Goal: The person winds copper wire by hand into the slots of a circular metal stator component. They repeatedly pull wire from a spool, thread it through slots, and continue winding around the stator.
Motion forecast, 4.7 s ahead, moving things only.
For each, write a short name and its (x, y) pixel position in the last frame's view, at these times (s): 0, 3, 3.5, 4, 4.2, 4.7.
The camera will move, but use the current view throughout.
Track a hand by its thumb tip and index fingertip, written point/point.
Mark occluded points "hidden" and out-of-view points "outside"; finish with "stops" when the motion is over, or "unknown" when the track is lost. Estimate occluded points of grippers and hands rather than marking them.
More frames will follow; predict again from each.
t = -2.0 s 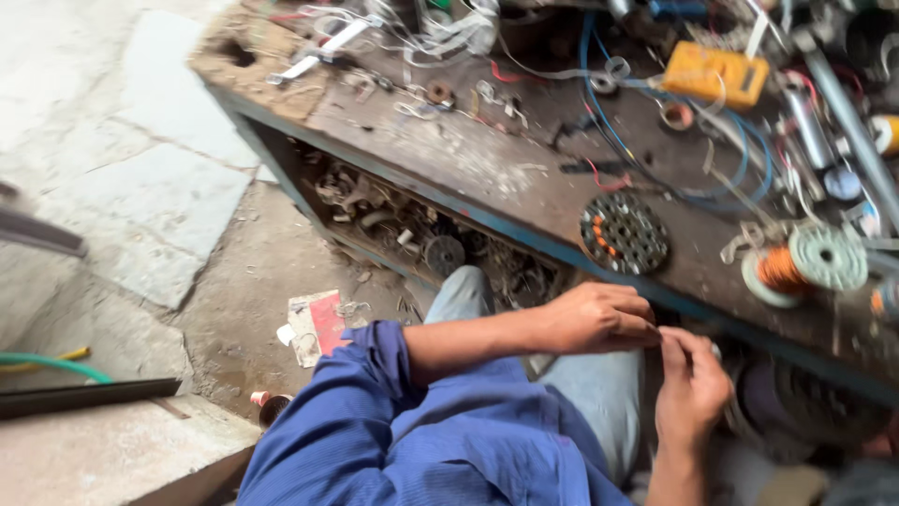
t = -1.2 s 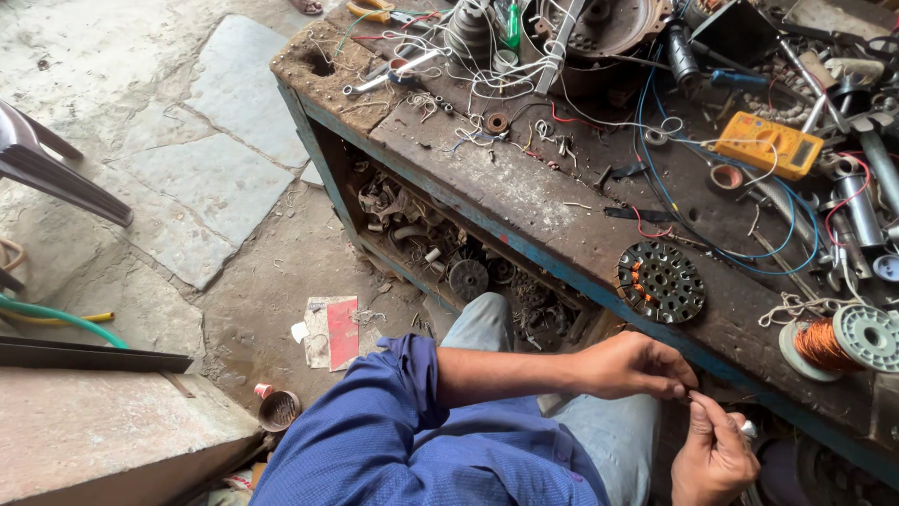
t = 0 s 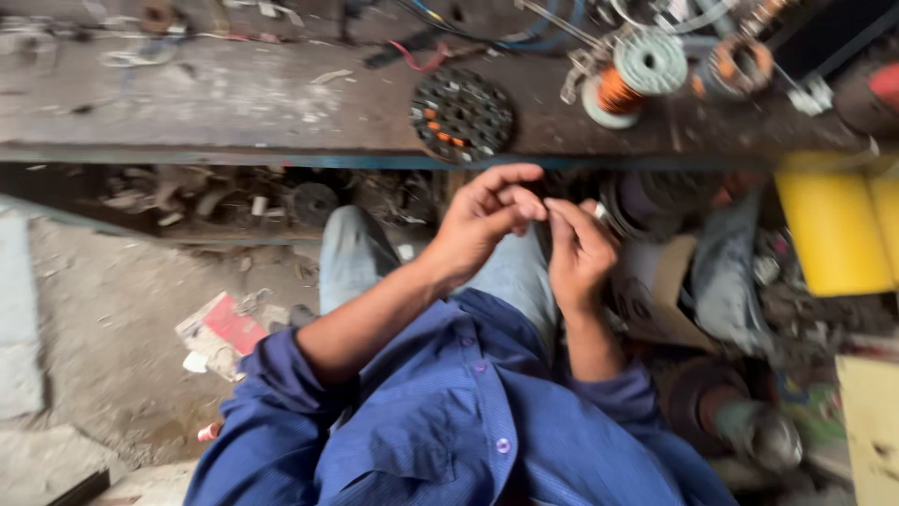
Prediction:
spool of copper wire: (631, 80) hidden (621, 170) (624, 152) stops
thin copper wire strand: (545, 207) (561, 266) (590, 268) hidden hidden hidden
left hand: (528, 210)/(538, 179) (511, 287)/(511, 278) (552, 262)/(548, 267) (524, 168)/(557, 171) (526, 154)/(561, 159) (493, 134)/(499, 139)
right hand: (559, 212)/(555, 204) outside (599, 164)/(649, 139) (635, 115)/(660, 120) (556, 204)/(556, 186) (678, 228)/(654, 236)

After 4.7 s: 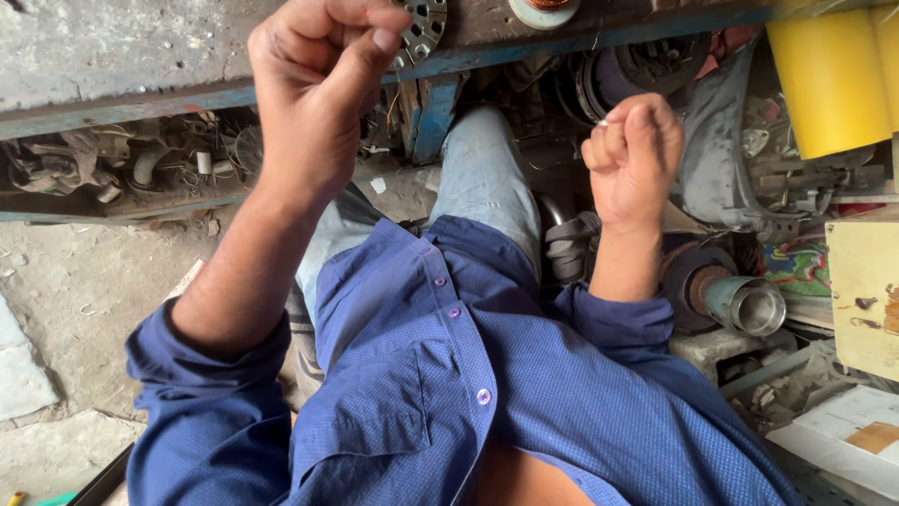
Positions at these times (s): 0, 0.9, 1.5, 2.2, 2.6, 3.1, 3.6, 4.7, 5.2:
spool of copper wire: (544, 7) (544, 7) (544, 7) (544, 7) (651, 4) (742, 2) outside (383, 134) (414, 139)
thin copper wire strand: hidden hidden hidden hidden hidden (393, 267) (282, 172) (497, 134) (277, 83)
left hand: (383, 29)/(393, 35) (469, 88)/(496, 56) (457, 96)/(477, 32) (395, 61)/(376, 34) (311, 238)/(369, 94) (244, 338)/(335, 156) (232, 116)/(312, 100) (345, 78)/(386, 62) (363, 103)/(388, 84)
right hand: (643, 110)/(618, 125) (522, 134)/(544, 91) (562, 31)/(593, 6) (587, 47)/(597, 42) unknown

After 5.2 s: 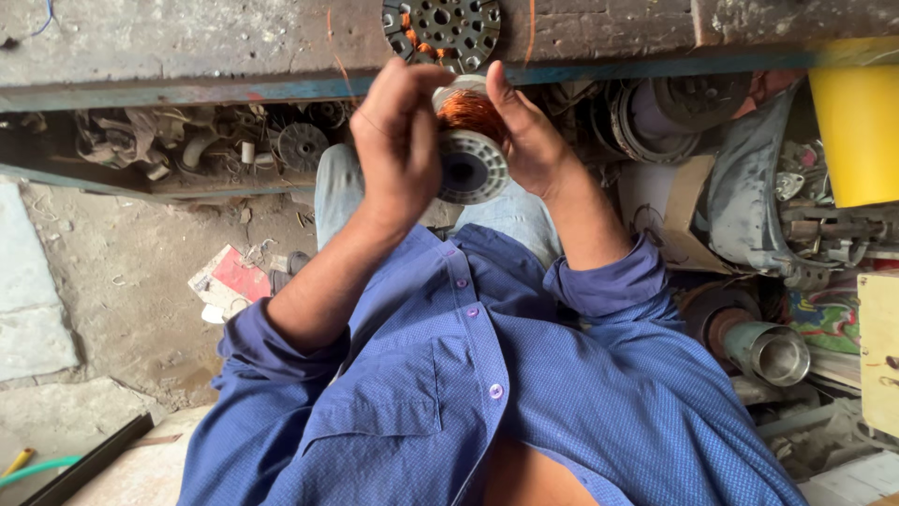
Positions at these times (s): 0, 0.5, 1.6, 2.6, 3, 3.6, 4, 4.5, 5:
spool of copper wire: (469, 134) (459, 129) (528, 137) (467, 118) (497, 233) (616, 87) (606, 135) (626, 101) (578, 103)
thin copper wire strand: (343, 73) (318, 79) hidden hidden hidden (535, 160) (520, 121) (535, 140) hidden
left hand: (417, 99)/(444, 84) (397, 86)/(425, 71) (514, 253)/(463, 154) (495, 136)/(467, 76) (508, 231)/(523, 162) (519, 218)/(513, 215) (501, 182)/(508, 175) (508, 214)/(498, 213) (457, 206)/(441, 204)
right hand: (506, 66)/(449, 87) (431, 194)/(453, 132) (573, 140)/(545, 105) (482, 214)/(529, 131) (530, 245)/(489, 167) (671, 81)/(651, 62) (630, 127)/(623, 98) (685, 98)/(608, 77) (571, 133)/(621, 77)

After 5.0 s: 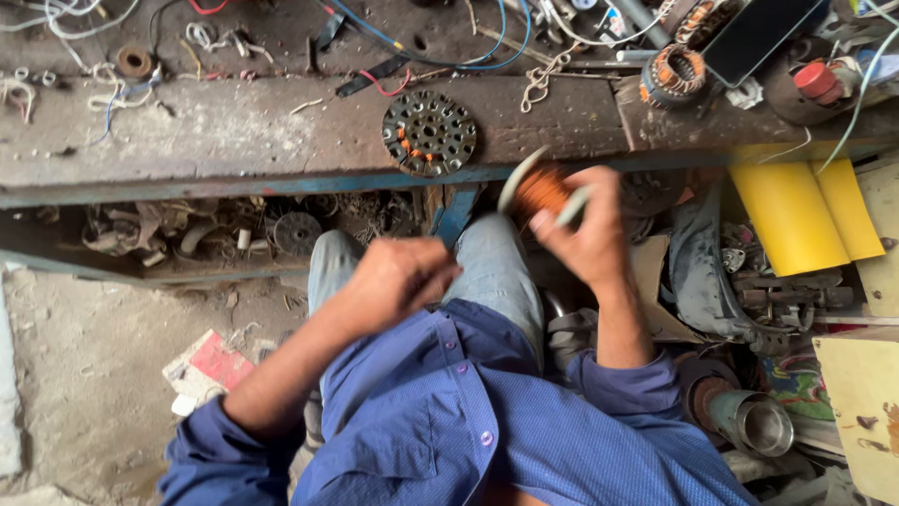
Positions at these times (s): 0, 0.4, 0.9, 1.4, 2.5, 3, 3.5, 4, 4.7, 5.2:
spool of copper wire: (542, 195) (538, 197) (512, 310) (659, 153) (566, 194) (724, 149) (664, 139) (551, 108) (537, 116) (537, 116)
thin copper wire strand: hidden hidden hidden hidden hidden hidden hidden (496, 236) (497, 214) (498, 210)
left hand: (448, 277)/(434, 276) (476, 272)/(459, 269) (475, 269)/(459, 266) (480, 278)/(461, 276) (480, 260)/(466, 251) (448, 243)/(441, 243) (455, 246)/(452, 249) (473, 249)/(474, 254) (477, 226)/(474, 228) (483, 224)/(489, 208)
right hand: (539, 217)/(574, 175) (541, 224)/(572, 179) (538, 312)/(507, 263) (668, 177)/(657, 150) (580, 209)/(602, 167) (778, 179)/(747, 145) (676, 153)/(724, 122) (538, 121)/(562, 82) (506, 224)/(505, 218) (513, 228)/(510, 224)

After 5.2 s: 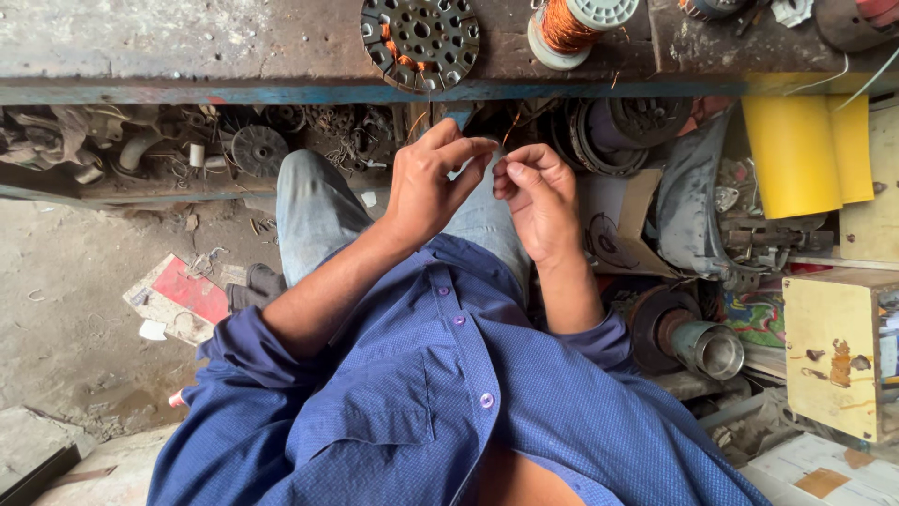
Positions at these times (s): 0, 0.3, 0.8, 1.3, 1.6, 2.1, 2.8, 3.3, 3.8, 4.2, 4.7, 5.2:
thin copper wire strand: (501, 143) (500, 151) (490, 153) (490, 152) (493, 156) (496, 156) (483, 153) (462, 159) (443, 164) (450, 162) (451, 137) (464, 154)
left hand: (483, 160)/(492, 141) (489, 167)/(492, 149) (484, 160)/(481, 159) (474, 144)/(471, 154) (472, 166)/(474, 170) (491, 166)/(488, 156) (477, 148)/(473, 153) (438, 155)/(435, 144) (441, 187)/(435, 177) (447, 181)/(441, 172) (447, 145)/(449, 146) (458, 157)/(462, 168)
right hand: (516, 165)/(513, 159) (513, 158)/(514, 156) (498, 161)/(498, 131) (527, 151)/(525, 146) (534, 137)/(534, 133) (523, 137)/(521, 134) (497, 152)/(501, 145) (455, 150)/(450, 139) (456, 169)/(459, 164) (454, 165)/(459, 164) (453, 147)/(457, 139) (467, 161)/(460, 161)

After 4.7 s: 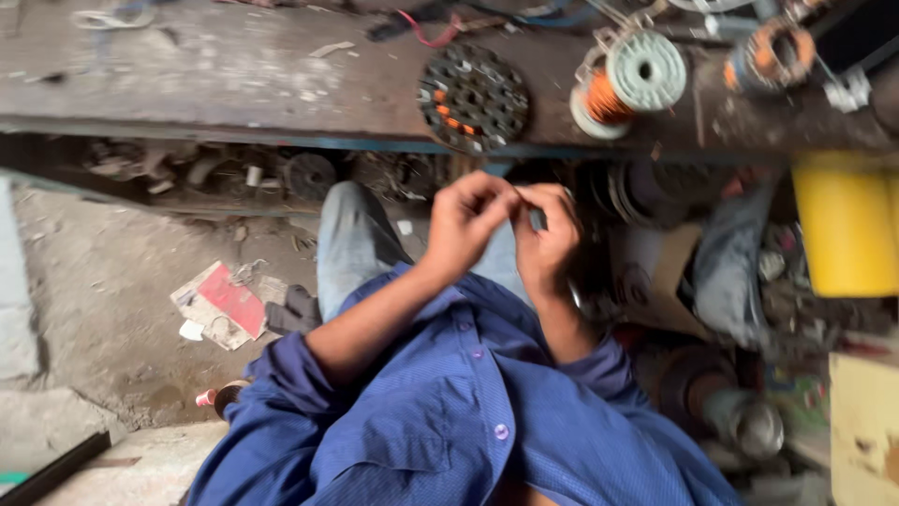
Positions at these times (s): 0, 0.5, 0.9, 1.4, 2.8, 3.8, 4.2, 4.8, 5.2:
spool of copper wire: (625, 84) (625, 84) (625, 84) (625, 84) (625, 84) (625, 84) (621, 78) (673, 143) (595, 178)
thin copper wire strand: (515, 191) (526, 208) (518, 209) (523, 206) (523, 217) (528, 206) hidden hidden hidden
left hand: (510, 198)/(512, 198) (520, 210)/(522, 220) (518, 216)/(510, 226) (519, 216)/(513, 223) (524, 218)/(521, 223) (496, 207)/(501, 212) (511, 237)/(504, 199) (584, 131)/(619, 172) (572, 254)/(563, 243)
right hand: (516, 200)/(521, 194) (528, 214)/(520, 214) (524, 210)/(528, 202) (532, 212)/(529, 208) (531, 230)/(531, 220) (559, 205)/(563, 194) (575, 95)/(629, 43) (746, 165)/(709, 108) (592, 180)/(642, 143)

